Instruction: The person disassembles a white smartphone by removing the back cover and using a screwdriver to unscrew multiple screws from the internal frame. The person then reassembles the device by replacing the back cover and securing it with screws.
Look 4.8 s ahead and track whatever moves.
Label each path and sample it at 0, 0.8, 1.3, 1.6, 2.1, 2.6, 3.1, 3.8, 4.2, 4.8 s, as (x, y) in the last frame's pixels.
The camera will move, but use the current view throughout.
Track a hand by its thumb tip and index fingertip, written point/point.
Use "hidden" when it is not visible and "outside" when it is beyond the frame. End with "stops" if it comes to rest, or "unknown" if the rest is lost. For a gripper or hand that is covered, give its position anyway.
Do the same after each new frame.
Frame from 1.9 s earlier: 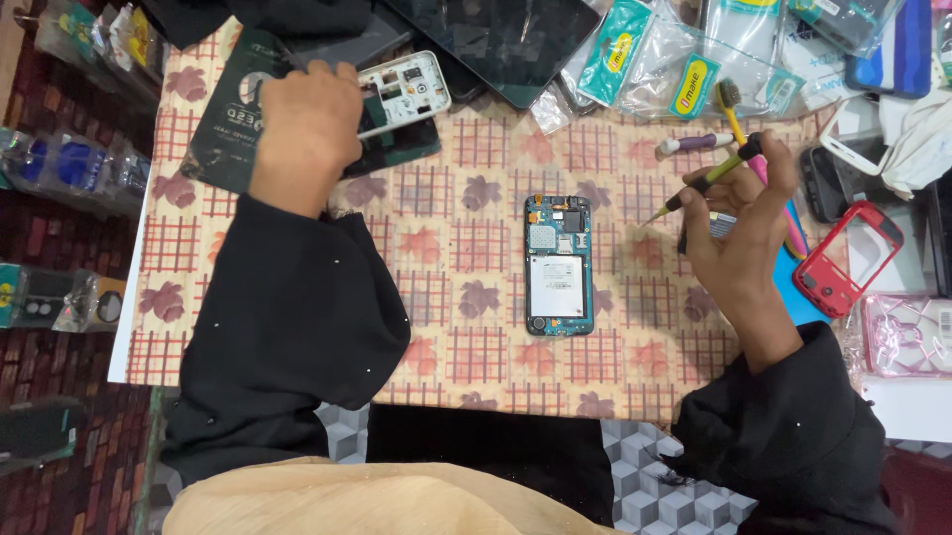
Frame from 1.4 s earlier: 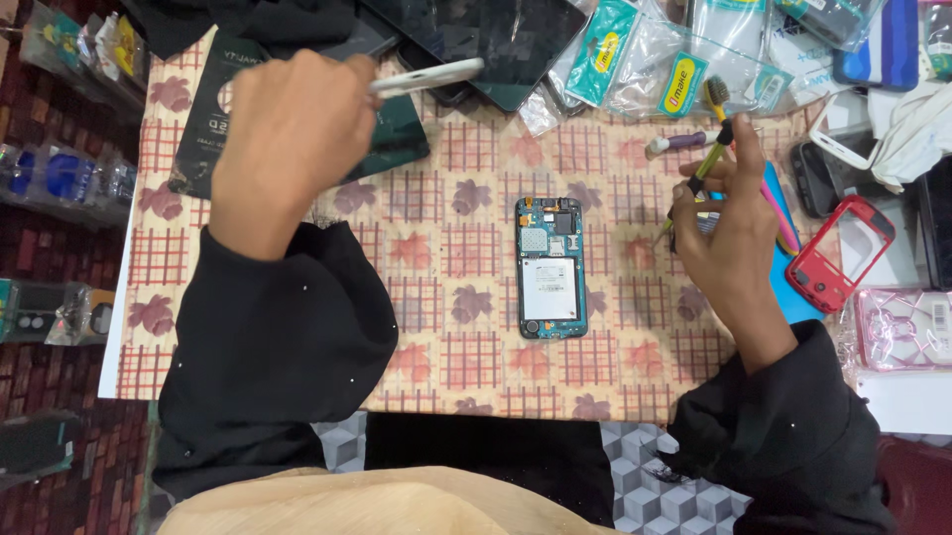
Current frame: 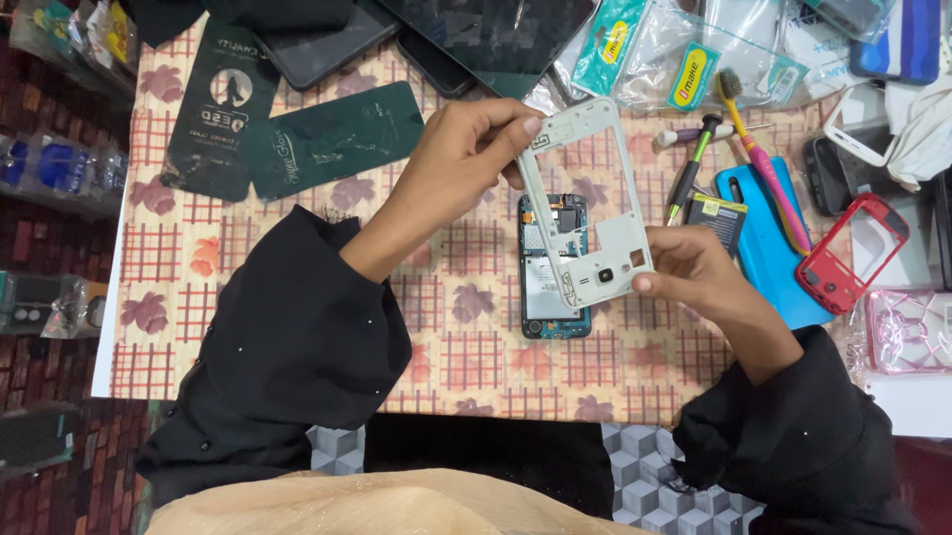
white phone mid-frame: (586, 204) (674, 328) (581, 263) (564, 266) (555, 268) (546, 278) (554, 315) (600, 309) (666, 373) (640, 339)
smartphone body with circuit board: (550, 267) (550, 267) (550, 267) (550, 267) (552, 279) (544, 291) (552, 326) (590, 314) (631, 260) (623, 259)
left hand: (537, 123)/(546, 134) (586, 270)/(590, 288) (562, 259)/(552, 241) (529, 251)/(518, 198) (534, 254)/(527, 195) (526, 270)/(517, 207) (533, 310)/(522, 247) (602, 281)/(588, 269) (631, 359)/(645, 339) (599, 336)/(623, 320)
right hand: (637, 286)/(617, 263) (698, 230)/(660, 218) (623, 242)/(641, 189) (602, 239)/(606, 190) (580, 256)/(586, 194) (574, 265)/(584, 213) (588, 270)/(592, 213) (636, 280)/(628, 269) (668, 387)/(677, 335) (650, 351)/(647, 304)

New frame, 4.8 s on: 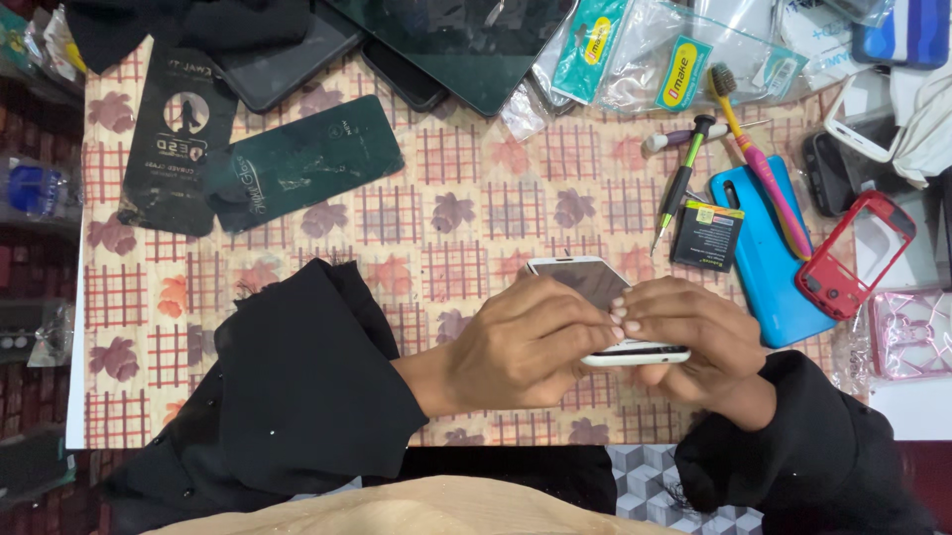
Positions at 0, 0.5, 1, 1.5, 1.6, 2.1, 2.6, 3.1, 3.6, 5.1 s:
white phone mid-frame: (625, 357) (633, 382) (636, 258) (642, 234) (646, 238) (615, 255) (652, 276) (648, 253) (589, 282) (608, 245)
smartphone body with circuit board: (598, 293) (600, 314) (621, 276) (625, 248) (628, 252) (606, 261) (664, 277) (655, 262) (590, 282) (611, 276)
left hand: (584, 351)/(607, 336) (591, 382)/(609, 360) (584, 335)/(587, 298) (578, 284)/(566, 268) (582, 290)/(565, 274) (546, 248)/(562, 255) (596, 334)/(637, 255) (568, 278)/(594, 247) (615, 341)/(632, 322) (579, 248)/(561, 228)
right hand: (635, 367)/(631, 317) (644, 378)/(640, 351) (728, 229)/(692, 225) (712, 220)/(697, 205) (715, 223)/(700, 198) (657, 302)/(674, 274) (695, 272)/(722, 266) (693, 260)/(695, 214) (633, 350)/(643, 317) (662, 268)/(680, 251)

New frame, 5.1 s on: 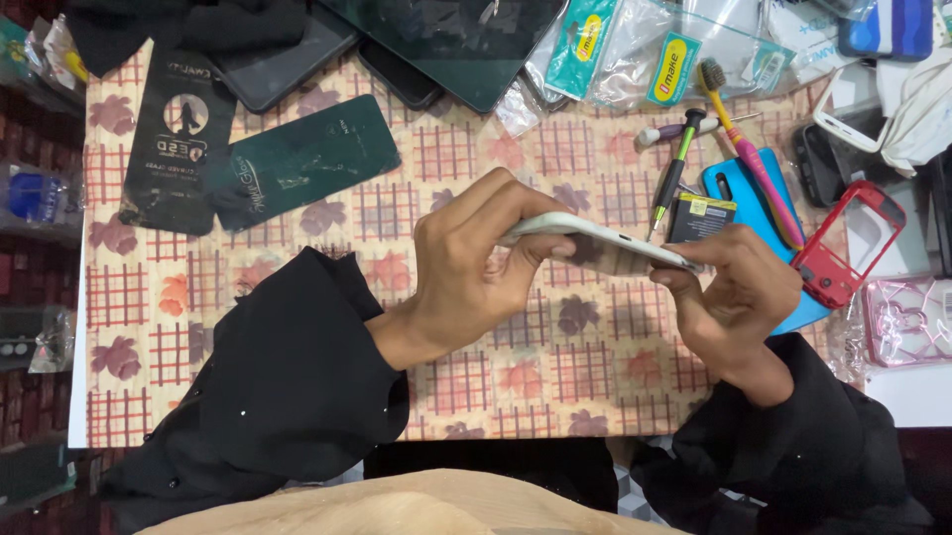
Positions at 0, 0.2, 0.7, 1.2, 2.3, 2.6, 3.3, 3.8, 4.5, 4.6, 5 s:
white phone mid-frame: (602, 233) (601, 198) (562, 250) (558, 268) stops
smartphone body with circuit board: (602, 254) (596, 227) (552, 266) (544, 283) stops
green and black screwdriver: (677, 168) (677, 168) (677, 168) (677, 168) (725, 161) (730, 225) (721, 283) (715, 294) (712, 311) (703, 306) (639, 255)
left hand: (575, 238)/(556, 218) (554, 188)/(540, 171) (446, 152)/(452, 144) (420, 243)/(423, 247) (474, 232)/(489, 224) (582, 271)/(586, 235) (593, 305)/(596, 272) (597, 313)/(597, 277) (596, 326)/(614, 289) (597, 319)/(617, 286) (552, 223)/(562, 210)
right hand: (657, 260)/(675, 242) (659, 253)/(692, 216) (565, 326)/(556, 319) (737, 171)/(750, 167) (715, 185)/(815, 115) (702, 235)/(875, 196) (692, 301)/(771, 258) (694, 308)/(740, 272) (685, 327)/(722, 301) (678, 316)/(716, 294) (647, 279)/(739, 257)

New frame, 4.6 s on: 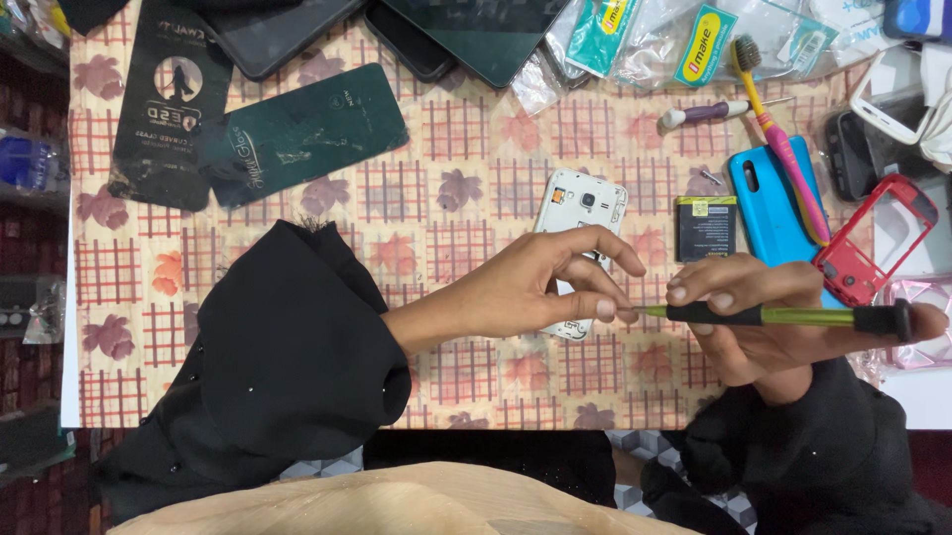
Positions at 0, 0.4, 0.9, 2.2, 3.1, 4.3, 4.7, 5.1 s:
white phone mid-frame: (576, 256) (576, 256) (576, 256) (572, 255) (579, 276) (583, 267) stops
green and black screwdriver: (765, 315) (698, 253) (673, 257) (705, 188) (657, 206) (655, 205) (652, 212) (655, 200)
left hand: (611, 308)/(634, 273) (567, 204)/(579, 191) (564, 202)/(575, 185) (555, 256)/(573, 177) (564, 280)/(574, 190) (457, 242)/(456, 222) (452, 209)/(461, 189) (446, 190)/(450, 179)
right hand: (696, 307)/(739, 286) (664, 266)/(770, 248) (646, 271)/(735, 253) (673, 202)/(784, 178) (639, 225)/(712, 187) (638, 214)/(711, 182) (626, 224)/(693, 199) (630, 223)/(703, 180)

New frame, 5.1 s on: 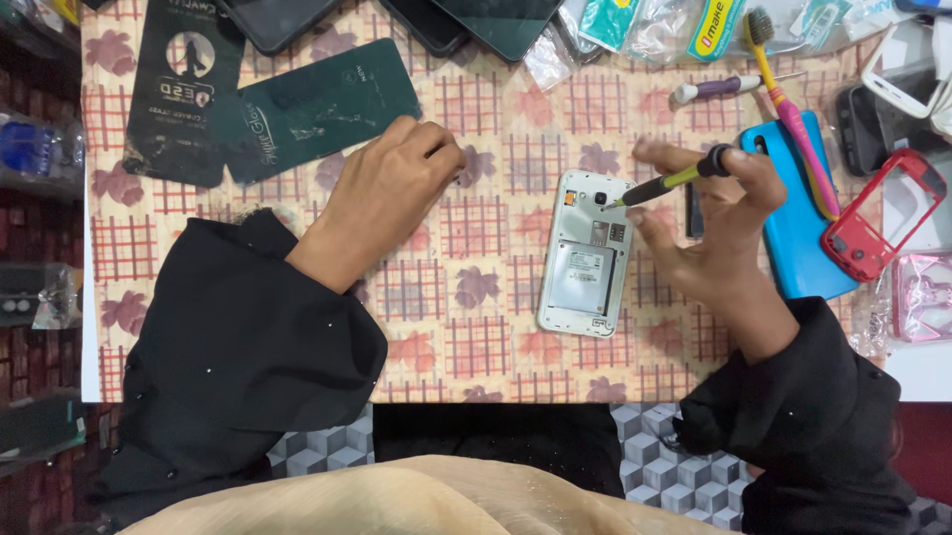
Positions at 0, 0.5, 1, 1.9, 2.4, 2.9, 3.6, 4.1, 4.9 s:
green and black screwdriver: (665, 183) (716, 194) (713, 253) (667, 286) (664, 287) (720, 159) (693, 167) (686, 163) (695, 152)
left hand: (447, 172)/(451, 160) (456, 181)/(458, 168) (521, 248)/(518, 237) (536, 275)/(530, 267) (534, 276)/(537, 261) (505, 227)/(510, 206) (471, 184)/(480, 165) (418, 196)/(432, 172) (421, 221)/(435, 184)
right hand: (637, 206)/(716, 161) (664, 204)/(800, 168) (666, 283)/(693, 214) (614, 294)/(641, 264) (622, 312)/(632, 267) (678, 172)/(793, 138) (662, 183)/(756, 148) (657, 177)/(745, 138) (659, 184)/(746, 136)

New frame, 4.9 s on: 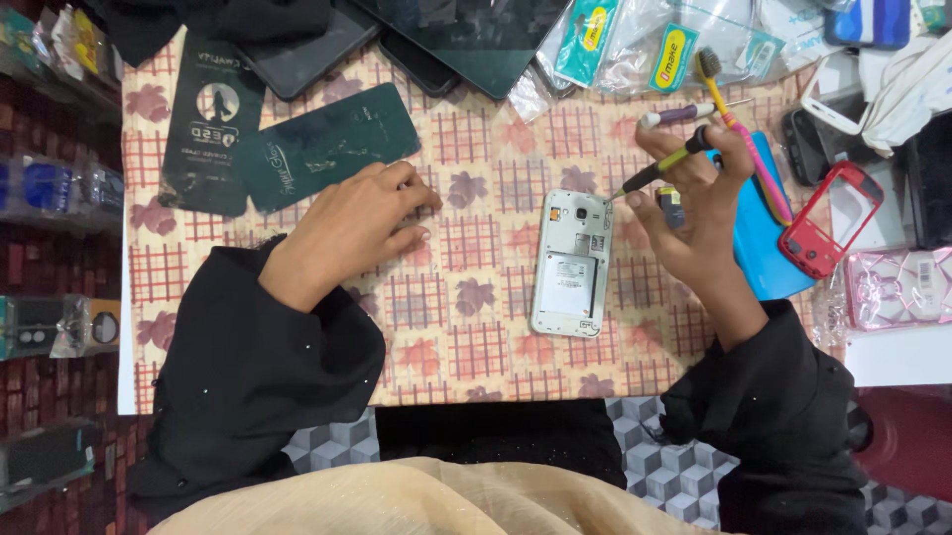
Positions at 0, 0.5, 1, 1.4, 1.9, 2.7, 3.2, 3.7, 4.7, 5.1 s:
white phone mid-frame: (571, 263) (571, 263) (571, 263) (571, 263) (552, 268) (536, 263) stops
smartphone body with circuit board: (570, 275) (570, 275) (570, 275) (570, 275) (555, 277) (538, 276) stops
green and black screwdriver: (659, 166) (649, 192) (567, 191) (552, 188) (674, 132) (611, 298) (584, 312) (645, 345) (633, 364) (624, 355)
left hand: (419, 237)/(431, 204) (414, 240)/(433, 208) (421, 254)/(436, 223) (470, 277)/(477, 236) (483, 253)/(509, 228) (428, 276)/(432, 270) (443, 273)/(444, 262) (518, 314)/(494, 307) (520, 321)/(500, 308) (520, 325)/(524, 304)
right hand: (631, 197)/(699, 150) (619, 206)/(688, 178) (628, 204)/(642, 155) (576, 205)/(561, 172) (674, 152)/(690, 124) (610, 340)/(600, 291) (578, 323)/(574, 279) (623, 336)/(731, 366) (615, 355)/(718, 392) (589, 335)/(701, 378)

